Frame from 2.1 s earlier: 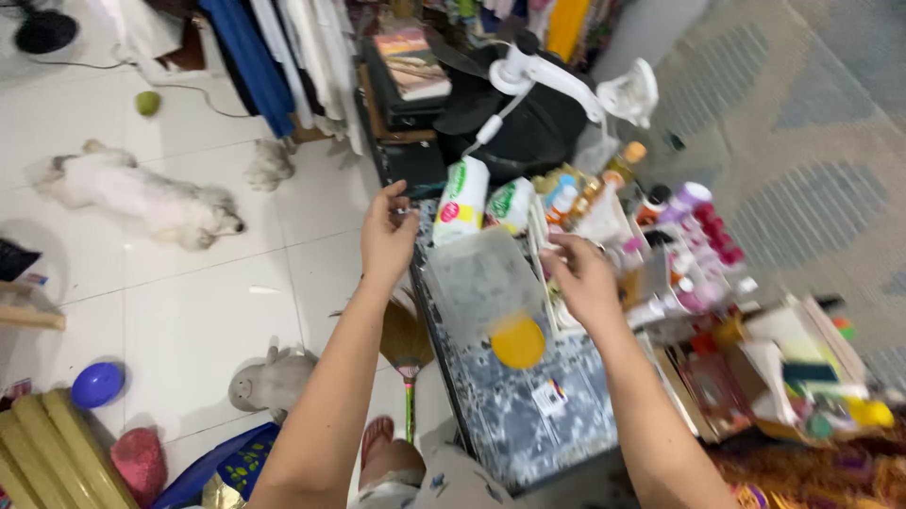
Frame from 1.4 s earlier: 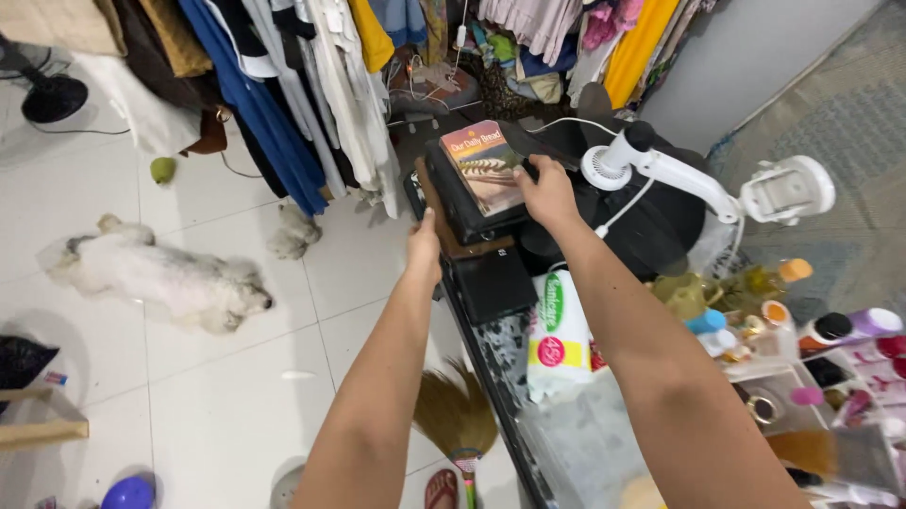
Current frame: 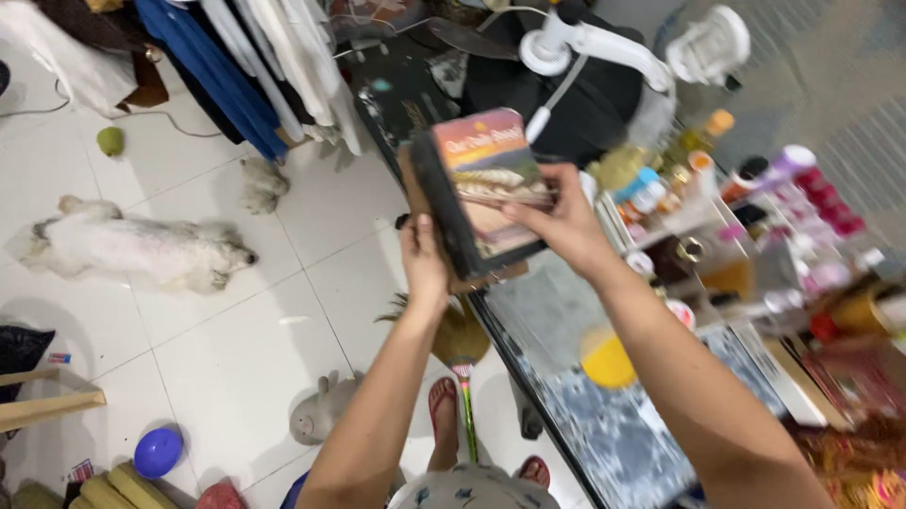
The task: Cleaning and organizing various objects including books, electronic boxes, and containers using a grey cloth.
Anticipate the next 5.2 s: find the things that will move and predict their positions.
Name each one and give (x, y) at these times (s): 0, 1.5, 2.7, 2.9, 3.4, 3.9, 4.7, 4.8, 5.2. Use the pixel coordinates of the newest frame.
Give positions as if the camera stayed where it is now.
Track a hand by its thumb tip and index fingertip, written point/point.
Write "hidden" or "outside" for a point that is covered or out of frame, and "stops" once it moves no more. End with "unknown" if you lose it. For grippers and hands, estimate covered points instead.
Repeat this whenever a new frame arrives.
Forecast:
Our Daily Bread book stacked on a black book: (486, 187) (716, 371) (669, 336) (669, 336) (669, 336) hidden hidden hidden hidden
brown leather wallet: (432, 226) (595, 343) (563, 365) (563, 365) (563, 365) (563, 365) (563, 365) (563, 365) hidden
black and teal hair straightener box: (403, 102) (403, 102) (403, 102) (403, 102) (406, 121) (395, 132) (315, 270) (298, 296) (258, 488)
left hand: (420, 216)/(429, 213) (566, 331)/(563, 329) (468, 282)/(469, 293) (424, 249)/(415, 238) (406, 207)/(399, 211) (403, 207)/(406, 210) (308, 361)/(306, 356) (292, 400)/(290, 381) outside
right hand: (508, 211)/(532, 172) (725, 378)/(690, 359) (639, 296)/(691, 265) (544, 250)/(577, 214) (442, 176)/(463, 146) (426, 179)/(449, 161) (393, 248)/(388, 236) (362, 261)/(355, 251) (263, 428)/(249, 440)

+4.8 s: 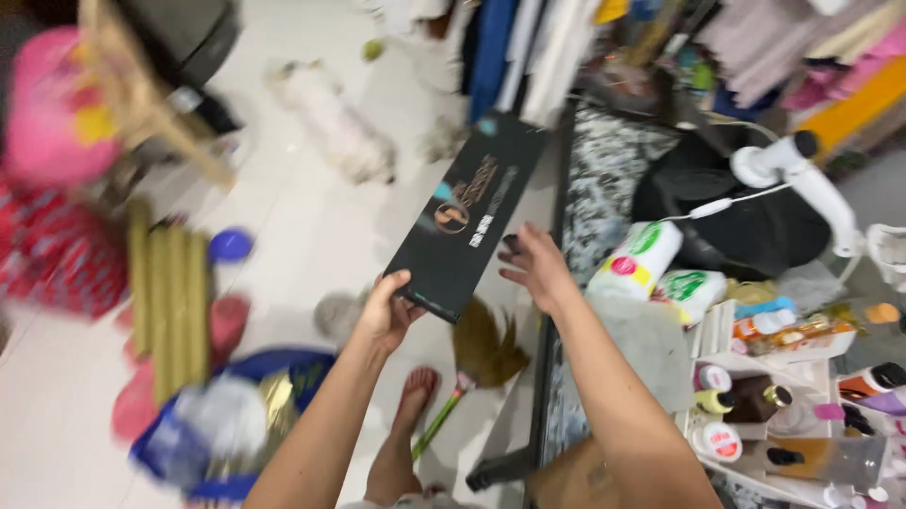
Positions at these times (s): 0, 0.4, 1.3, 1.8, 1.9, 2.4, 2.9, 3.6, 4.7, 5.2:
black and teal hair straightener box: (466, 215) (340, 307) outside outside outside outside outside outside hidden hidden
left hand: (404, 273)/(410, 265) (261, 380)/(269, 358) outside outside outside outside outside outside outside outside
right hand: (521, 232)/(520, 226) (379, 269)/(364, 272) outside outside outside outside outside outside unknown

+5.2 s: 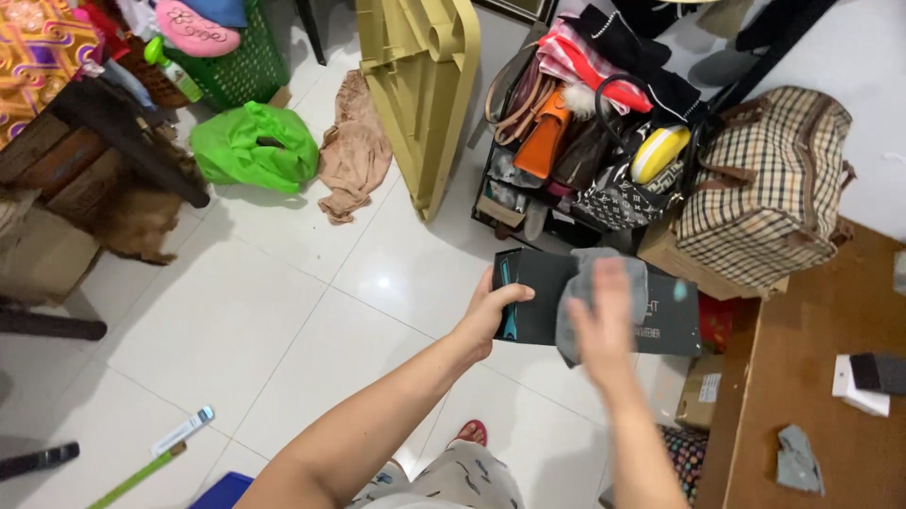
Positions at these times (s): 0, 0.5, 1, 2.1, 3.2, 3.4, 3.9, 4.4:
black and teal hair straightener box: (595, 301) (574, 316) (603, 352) (672, 397) (585, 393) (596, 403) (594, 377) (650, 375)
grey cloth: (600, 297) (669, 341) (590, 336) (726, 463) (727, 436) (711, 423) (711, 429) (535, 338)
left hand: (527, 293)/(520, 271) (499, 295)/(507, 271) (508, 297)/(528, 275) (547, 327)/(569, 347) (489, 329)/(518, 295) (493, 334)/(522, 304) (502, 328)/(523, 308) (510, 305)/(538, 324)
right hand: (579, 303)/(603, 265) (619, 331)/(649, 303) (539, 355)/(586, 319) (617, 409)/(682, 444) (708, 377)/(717, 385) (696, 381)/(705, 384) (622, 390)/(673, 371) (497, 364)/(496, 335)

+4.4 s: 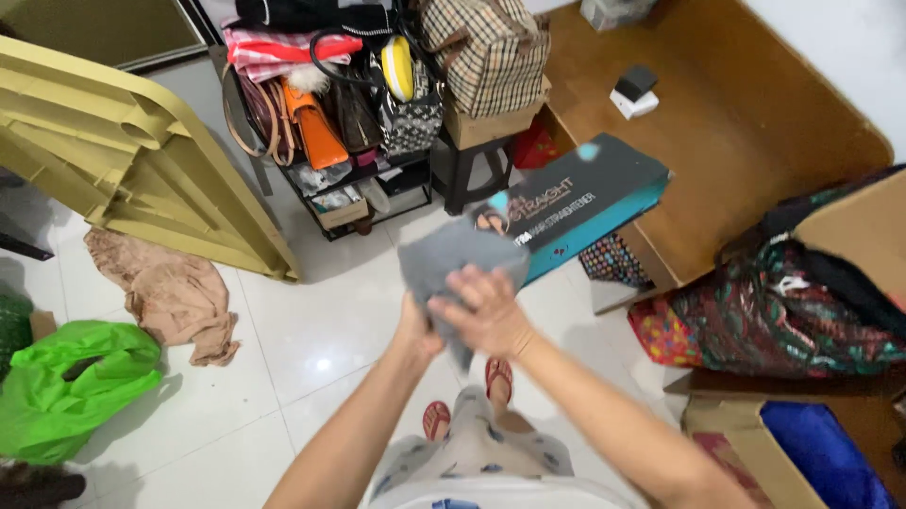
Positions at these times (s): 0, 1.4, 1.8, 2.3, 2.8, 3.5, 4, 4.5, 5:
black and teal hair straightener box: (545, 215) (716, 99) (748, 69) (765, 58) (689, 130) (657, 170) (667, 159) (670, 137) (665, 138)
grey cloth: (460, 276) (670, 260) stops
left hand: (424, 268)/(454, 260) (644, 84)/(636, 83) (675, 24)/(657, 27) (676, 33)/(678, 25) (631, 105)/(627, 99) (604, 147)/(602, 139) (602, 130)/(596, 143) (631, 99)/(631, 99) (642, 78)/(627, 84)
right hand: (459, 314)/(438, 296) (820, 106)/(810, 111) (844, 98)/(836, 103) (870, 61)/(852, 74) (764, 136)/(752, 151) (714, 185)/(718, 195) (732, 163)/(732, 166) (756, 144)/(747, 148) (706, 182)/(708, 196)

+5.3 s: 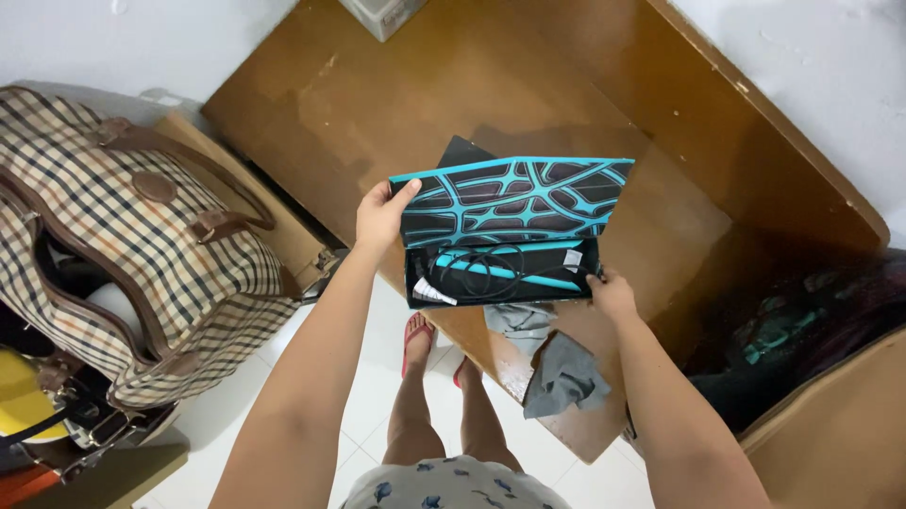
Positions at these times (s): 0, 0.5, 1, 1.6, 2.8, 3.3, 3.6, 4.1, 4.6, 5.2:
black and teal hair straightener box: (504, 243) (500, 249) (496, 259) (470, 232) (183, 111) (189, 80) (201, 82) (202, 77) (179, 71) (149, 24)
left hand: (416, 183)/(413, 188) (416, 208)/(411, 199) (419, 202)/(416, 199) (340, 186)/(335, 170) outside outside (12, 96)/(3, 86) (7, 81)/(0, 65) (20, 100)/(3, 84) (10, 141)/(8, 103)
right hand: (588, 274)/(595, 274) (581, 275)/(590, 267) (585, 306)/(586, 292) (588, 265)/(591, 257) (315, 46)/(334, 54) (319, 34)/(330, 33) (329, 48)/(331, 41) (313, 56)/(319, 60) (282, 51)/(294, 59) (246, 26)/outside

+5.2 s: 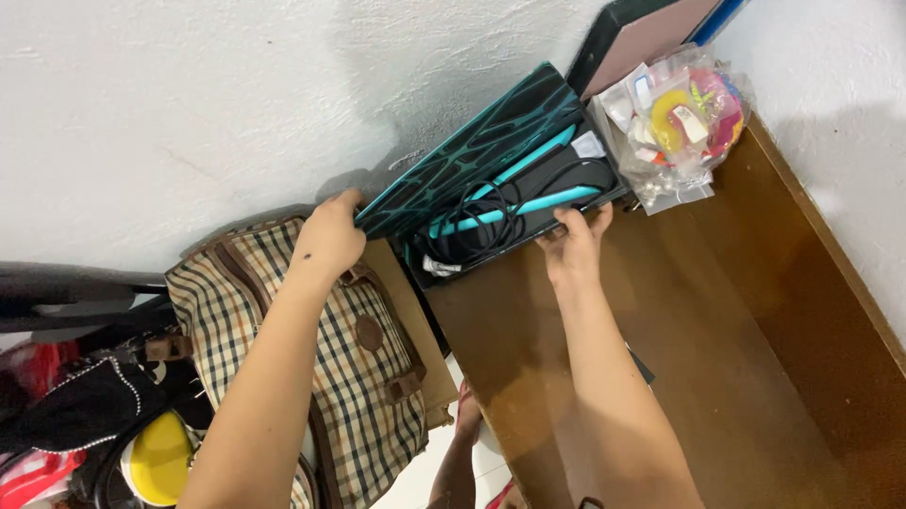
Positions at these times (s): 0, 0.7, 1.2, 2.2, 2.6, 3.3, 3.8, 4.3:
black and teal hair straightener box: (493, 187) (482, 196) (513, 247) (792, 376) (774, 356) (789, 346) (806, 344) (814, 349)
left hand: (347, 230)/(359, 198) (354, 223)/(369, 191) (382, 242)/(388, 223) (877, 287)/(893, 282) (844, 262)/(866, 254) (852, 232)/(868, 224) (845, 236)/(870, 222) (840, 227)/(868, 228)
right hand: (559, 214)/(599, 192) (547, 222)/(550, 213) (577, 294)/(575, 286) (733, 434)/(733, 422) (713, 410)/(710, 404) (727, 397)/(722, 392) (779, 413)/(766, 427) (851, 429)/outside

